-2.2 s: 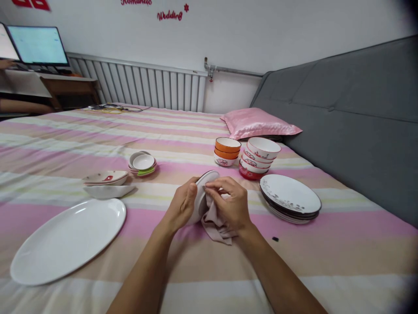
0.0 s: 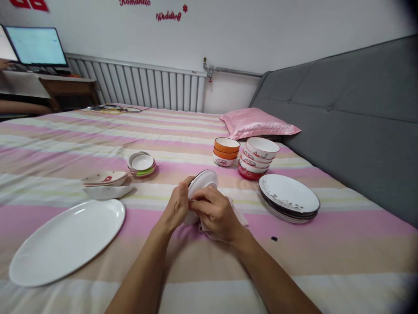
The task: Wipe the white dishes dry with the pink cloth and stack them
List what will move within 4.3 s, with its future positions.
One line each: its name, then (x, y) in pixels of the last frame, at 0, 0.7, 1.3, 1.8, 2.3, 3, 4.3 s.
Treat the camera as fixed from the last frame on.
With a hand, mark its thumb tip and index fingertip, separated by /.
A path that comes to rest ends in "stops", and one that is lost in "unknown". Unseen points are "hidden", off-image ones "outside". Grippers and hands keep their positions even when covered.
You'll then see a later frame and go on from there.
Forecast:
small white plate with dark rim: (201, 188) (202, 197) (205, 196) (204, 193) (200, 194) (197, 196) (209, 191)
pink cloth: (219, 225) (217, 218) (219, 219) (218, 219) (219, 219) (218, 223) (223, 215)
left hand: (183, 180)/(206, 181) (198, 186)/(214, 178) (196, 184)/(211, 179) (212, 191)/(209, 182) (196, 217)/(188, 212) (197, 185)/(192, 191) (210, 200)/(212, 190)
right hand: (196, 207)/(184, 206) (219, 179)/(216, 177) (221, 183)/(221, 183) (221, 183)/(217, 173) (222, 182)/(219, 174) (211, 199)/(207, 198) (227, 176)/(227, 172)

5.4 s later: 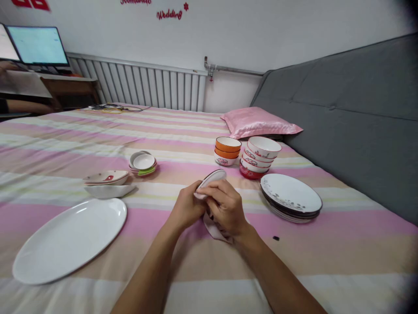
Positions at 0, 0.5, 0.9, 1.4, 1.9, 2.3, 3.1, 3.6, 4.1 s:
pink cloth: (215, 227) (223, 216) (222, 217) (217, 223) (215, 225) (221, 217) (222, 217) (214, 229) (223, 216)
left hand: (205, 201)/(210, 193) (210, 199)/(212, 184) (209, 198)/(211, 184) (207, 197)/(209, 182) (203, 201)/(208, 186) (207, 202)/(209, 182) (208, 204)/(212, 187) (203, 200)/(205, 192) (209, 204)/(213, 184)
right hand: (208, 194)/(197, 191) (228, 177)/(230, 175) (227, 181)/(227, 180) (213, 186)/(206, 184) (208, 192)/(200, 192) (224, 178)/(223, 177) (222, 179)/(219, 176) (199, 201)/(190, 202) (223, 177)/(222, 173)

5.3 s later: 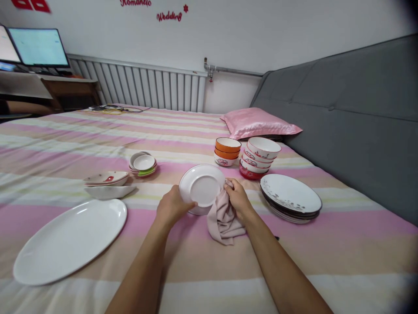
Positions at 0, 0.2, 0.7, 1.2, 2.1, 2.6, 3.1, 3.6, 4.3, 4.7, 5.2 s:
small white plate with dark rim: (202, 189) (203, 189) (192, 191) (197, 200) (207, 191) (209, 191) (214, 191) (210, 193) (212, 181) (210, 192) (212, 190)
pink cloth: (224, 220) (224, 220) (224, 225) (228, 213) (225, 217) (227, 216) (227, 216) (223, 220) (215, 229) (221, 218) (225, 218)
left hand: (196, 202)/(183, 195) (193, 203)/(183, 195) (188, 182)/(184, 168) (203, 188)/(203, 175) (206, 200)/(203, 181) (206, 201)/(207, 181) (211, 203)/(213, 184) (211, 204)/(213, 186) (203, 201)/(206, 194) (211, 203)/(210, 186) (211, 203)/(209, 183)
right hand: (224, 184)/(223, 180) (225, 185)/(224, 181) (212, 203)/(208, 200) (231, 175)/(231, 168) (227, 177)/(232, 171) (231, 177)/(230, 175) (233, 175)/(231, 174) (221, 181)/(216, 179) (203, 196)/(196, 193) (225, 179)/(219, 177) (229, 180)/(229, 179)

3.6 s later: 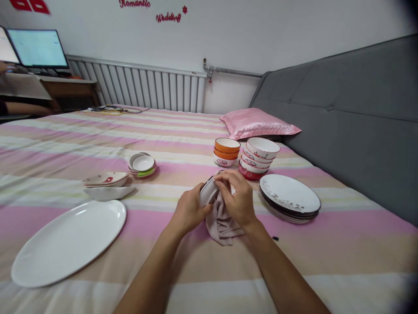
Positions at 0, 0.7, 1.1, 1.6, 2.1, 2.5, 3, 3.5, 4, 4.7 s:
small white plate with dark rim: (209, 194) (211, 182) (209, 192) (211, 191) (208, 189) (207, 184) (210, 182) (211, 195) (216, 192) (209, 197)
pink cloth: (222, 221) (214, 230) (220, 218) (224, 218) (221, 220) (219, 227) (216, 228) (224, 216) (226, 219) (221, 224)
left hand: (210, 204)/(212, 187) (203, 201)/(205, 195) (210, 204)/(210, 187) (210, 203)/(209, 183) (209, 202)/(207, 182) (205, 202)/(206, 187) (204, 206)/(209, 191) (213, 211)/(214, 189) (214, 213)/(216, 193) (211, 211)/(213, 189)
right hand: (220, 181)/(215, 179) (203, 197)/(195, 194) (224, 180)/(218, 177) (229, 180)/(228, 180) (222, 180)/(219, 178) (209, 195)/(203, 196) (206, 194)/(198, 192) (229, 175)/(227, 172) (230, 180)/(229, 180) (220, 184)/(211, 177)

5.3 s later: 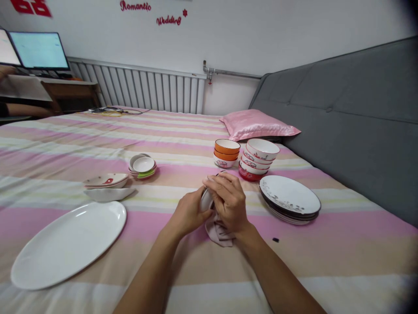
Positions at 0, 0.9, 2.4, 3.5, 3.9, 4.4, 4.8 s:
small white plate with dark rim: (208, 199) (227, 188) (211, 199) (206, 202) (207, 202) (212, 198) (213, 198)
pink cloth: (219, 229) (230, 215) (223, 228) (221, 228) (222, 227) (225, 222) (226, 223)
left hand: (210, 210)/(211, 191) (213, 202)/(210, 210) (210, 189)/(207, 200) (204, 186)/(203, 195) (206, 187)/(207, 194) (209, 189)/(208, 197) (207, 187)/(205, 198)
right hand: (213, 190)/(204, 180) (247, 173)/(240, 163) (218, 184)/(219, 164) (212, 189)/(206, 171) (213, 189)/(206, 181) (230, 179)/(223, 171) (231, 188)/(225, 182)

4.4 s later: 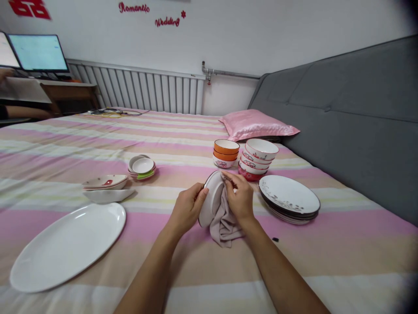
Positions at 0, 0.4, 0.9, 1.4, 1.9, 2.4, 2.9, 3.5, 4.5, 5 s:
small white plate with dark rim: (211, 199) (212, 199) (209, 199) (206, 199) (205, 198) (214, 200) (217, 200) (216, 200) (213, 200) (228, 193)
pink cloth: (224, 222) (225, 224) (224, 224) (224, 230) (223, 232) (225, 221) (227, 222) (227, 220) (225, 225) (232, 218)
left hand: (208, 189)/(208, 198) (206, 188)/(204, 198) (205, 188)/(204, 198) (201, 186)/(201, 196) (197, 184)/(198, 194) (213, 192)/(215, 198) (215, 194)/(217, 200) (215, 194)/(217, 200) (217, 216)/(222, 191) (216, 216)/(214, 222)
right hand: (229, 179)/(222, 171) (230, 188)/(224, 182) (226, 185)/(221, 180) (215, 193)/(207, 188) (204, 202)/(198, 198) (228, 176)/(225, 172) (230, 187)/(227, 189) (232, 175)/(229, 172) (222, 182)/(213, 176) (245, 172)/(237, 169)

